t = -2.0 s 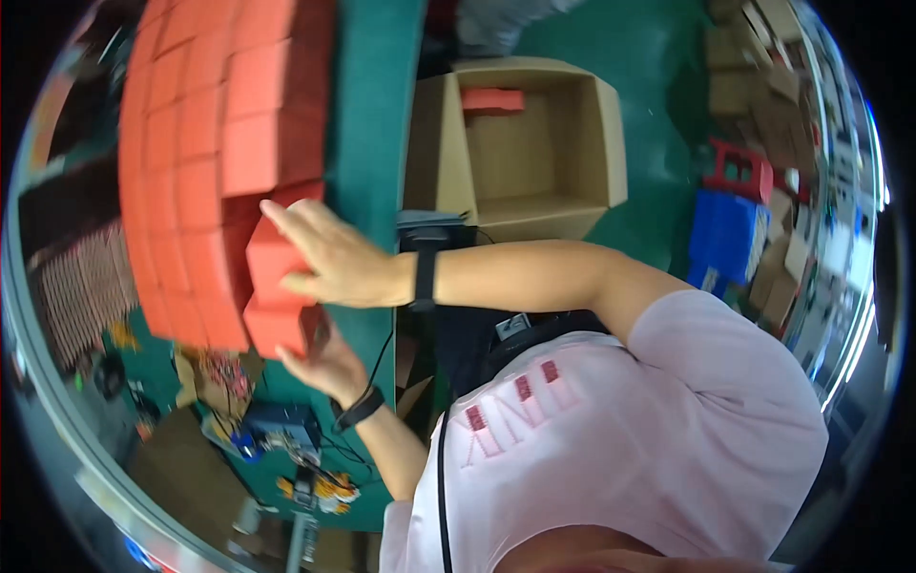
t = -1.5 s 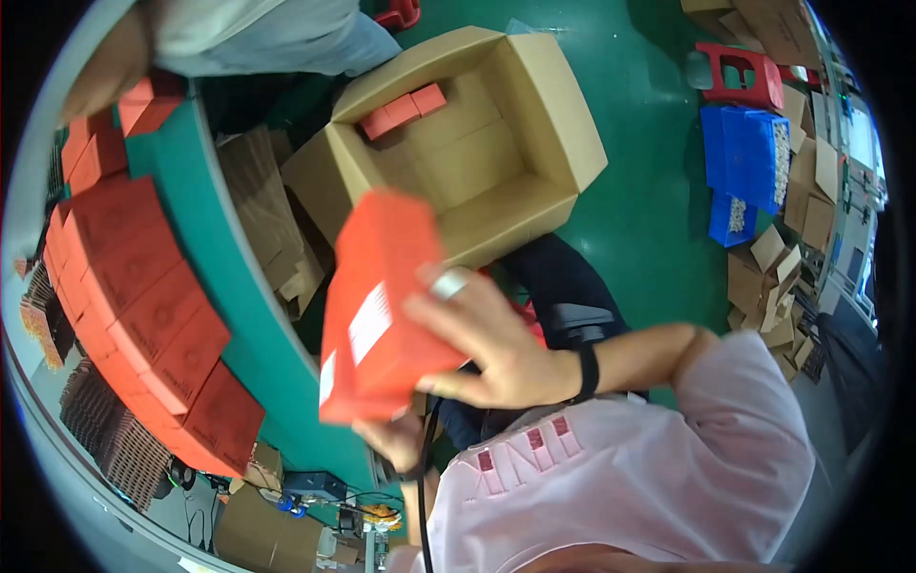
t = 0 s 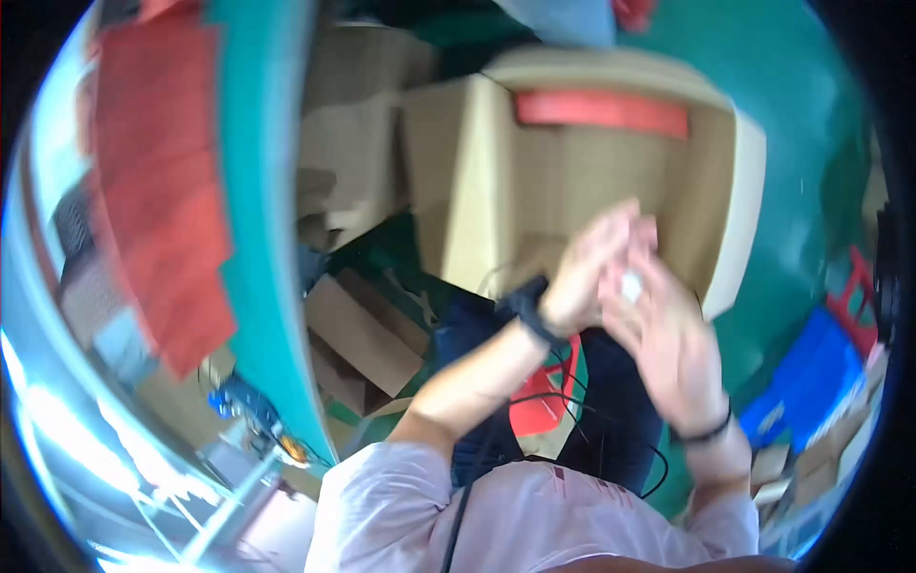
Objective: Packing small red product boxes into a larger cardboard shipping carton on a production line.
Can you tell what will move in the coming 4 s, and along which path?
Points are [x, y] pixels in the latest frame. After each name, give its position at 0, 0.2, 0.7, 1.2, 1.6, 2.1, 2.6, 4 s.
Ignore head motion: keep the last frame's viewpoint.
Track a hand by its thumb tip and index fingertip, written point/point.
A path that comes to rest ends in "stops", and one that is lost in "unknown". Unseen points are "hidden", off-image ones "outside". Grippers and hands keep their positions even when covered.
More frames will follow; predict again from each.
row of four red boxes: [153, 170] [153, 170] [153, 170] [180, 278] [266, 423] [284, 402] [249, 424] [607, 250]
single red box: [198, 327] [198, 327] [198, 327] [198, 327] [198, 327] [199, 322] [216, 340] [737, 277]
left hand: [618, 230]/[633, 207] [438, 472]/[473, 425] [158, 335]/[214, 284] [201, 349]/[215, 320] [295, 469]/[301, 451] [289, 466]/[302, 448] [288, 463]/[299, 446] [477, 208]/[499, 197]
right hand: [672, 286]/[632, 253] outside/[398, 559] unknown

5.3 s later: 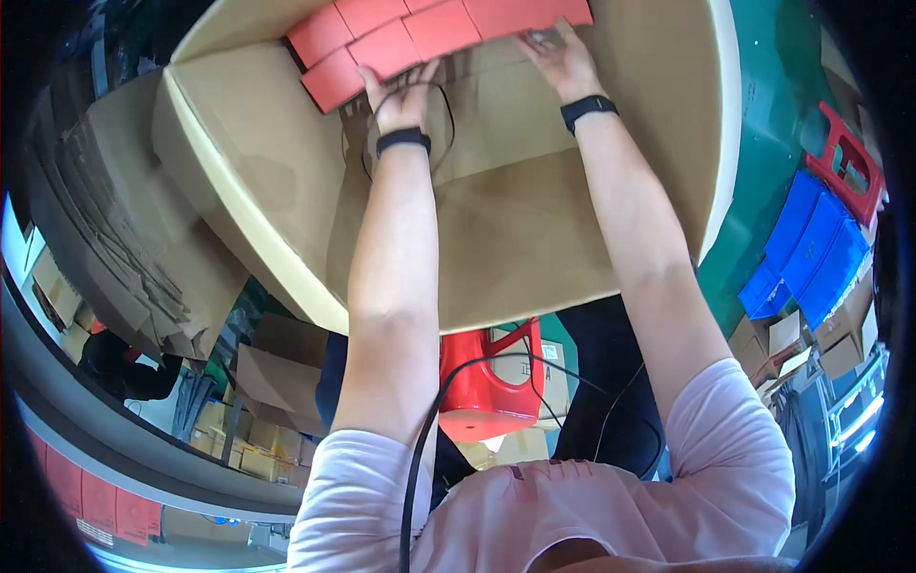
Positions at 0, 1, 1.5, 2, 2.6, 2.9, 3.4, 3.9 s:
single red box: hidden hidden hidden hidden [119, 459] outside [164, 523] [146, 518]
left hand: [347, 69]/[383, 50] outside unknown

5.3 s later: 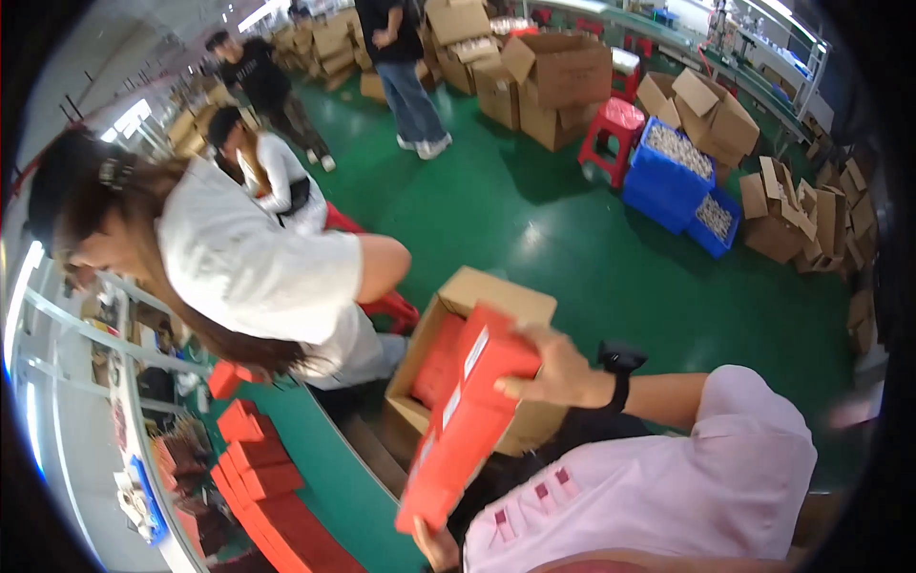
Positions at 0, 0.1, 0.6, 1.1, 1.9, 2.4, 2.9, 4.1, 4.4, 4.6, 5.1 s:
single red box: [421, 513] [433, 465] [462, 425] [447, 413] [448, 402] [446, 407] [438, 395] stops
row of red boxes: [465, 408] [495, 373] [510, 374] [475, 364] [474, 364] [467, 364] [453, 355] stops
row of red boxes: hidden hidden hidden hidden hidden hidden hidden [311, 542] [314, 550] [318, 551] [397, 501]
left hand: [418, 514]/[432, 503] [420, 482]/[428, 461] [449, 437]/[459, 431] [436, 410]/[442, 409] [446, 394]/[445, 414] [453, 382]/[463, 372] [441, 430]/[463, 388] outside outside outside outside
right hand: [501, 387]/[510, 332] [541, 357]/[554, 297] [538, 346]/[545, 325] [495, 322]/[500, 320] [489, 326]/[490, 326] [484, 327]/[487, 334] [474, 344]/[479, 356] [260, 501]/[258, 482] [265, 508]/[255, 485] [269, 514]/[271, 495] [375, 462]/[372, 433]

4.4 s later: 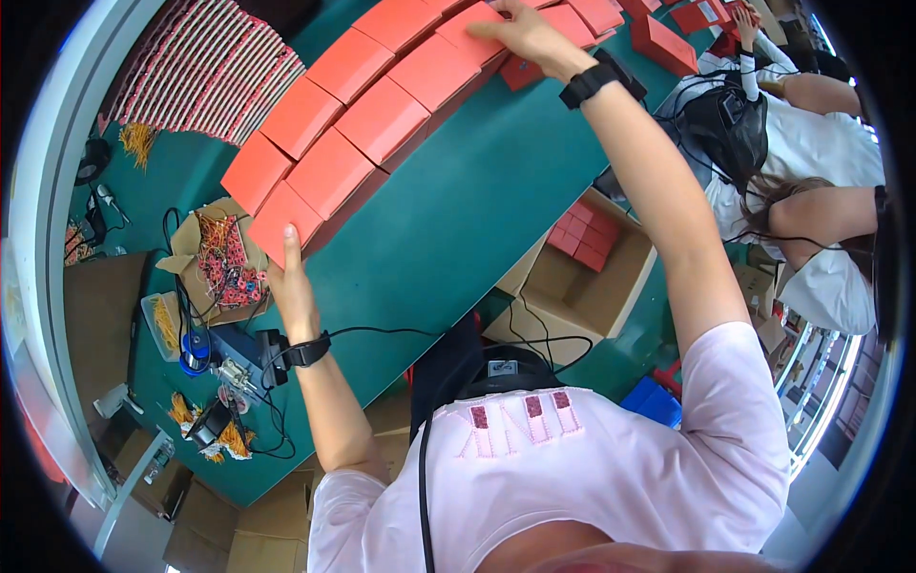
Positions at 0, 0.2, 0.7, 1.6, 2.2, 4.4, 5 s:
row of red boxes: [384, 123] [383, 130] [609, 337] [582, 285] [562, 275] [563, 265] [563, 265]
left hand: [285, 228]/[275, 223] [283, 233]/[277, 230] [424, 347]/[409, 321] [546, 252]/[531, 245] [526, 242]/[505, 244] unknown
right hand: [465, 27]/[489, 6] [467, 39]/[479, 35] [677, 347]/[688, 327] [614, 301]/[608, 302] [608, 287]/[598, 290] unknown

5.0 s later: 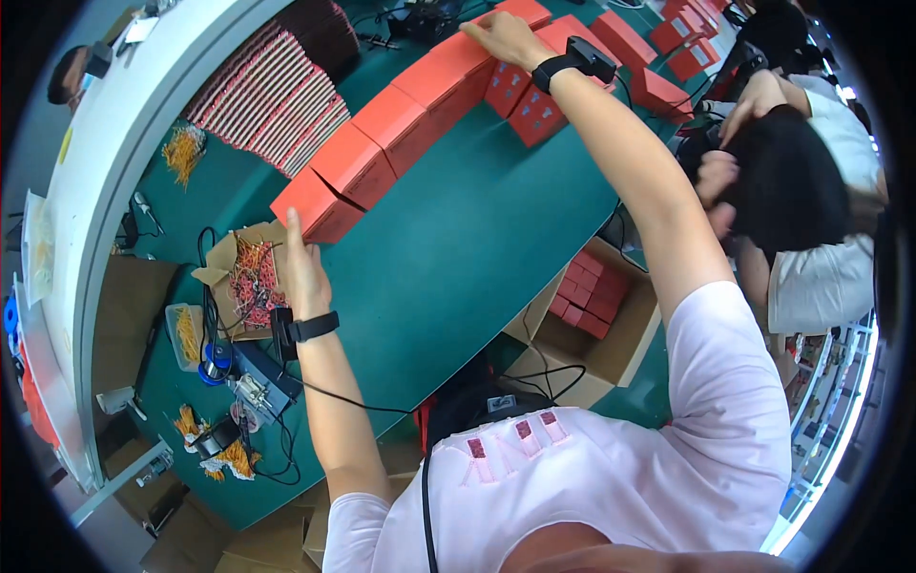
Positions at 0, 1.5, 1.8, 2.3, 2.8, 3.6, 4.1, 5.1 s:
row of red boxes: [396, 126] [486, 276] [612, 425] [614, 387] [575, 348] [545, 332] [542, 344] [548, 328]
left hand: [285, 211]/[295, 209] [287, 312]/[288, 306] [531, 381]/[518, 372] [573, 349]/[561, 343] [550, 325]/[538, 319] [518, 308]/[505, 304] [523, 343]/[518, 346] [507, 315]/[505, 310]
right hand: [462, 28]/[483, 30] [576, 278]/[590, 248] [673, 469]/[682, 459] [654, 420]/[664, 414] [611, 360]/[610, 363] [582, 346]/[581, 343] [589, 377]/[575, 373] [591, 341]/[575, 343]

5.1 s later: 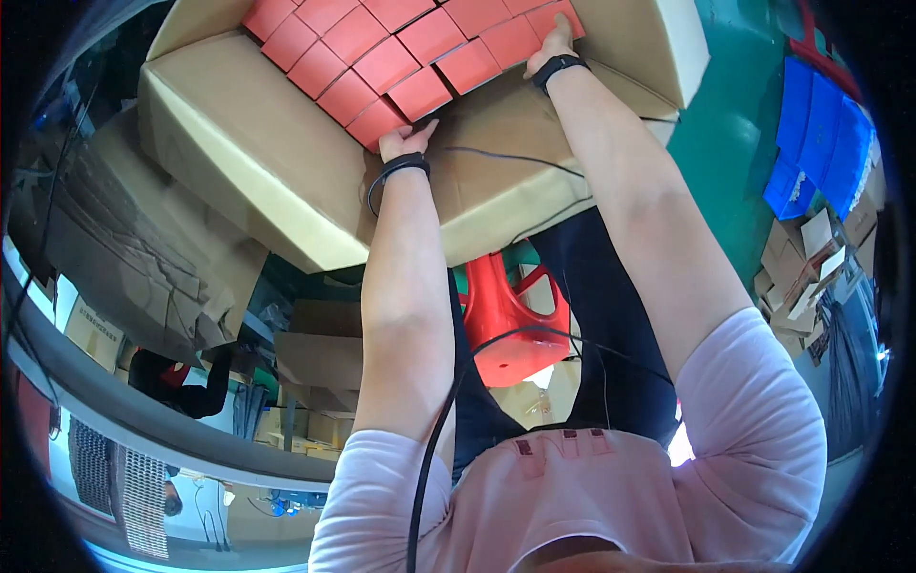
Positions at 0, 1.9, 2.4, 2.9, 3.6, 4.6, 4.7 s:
row of red boxes: [467, 66] [461, 100] stops

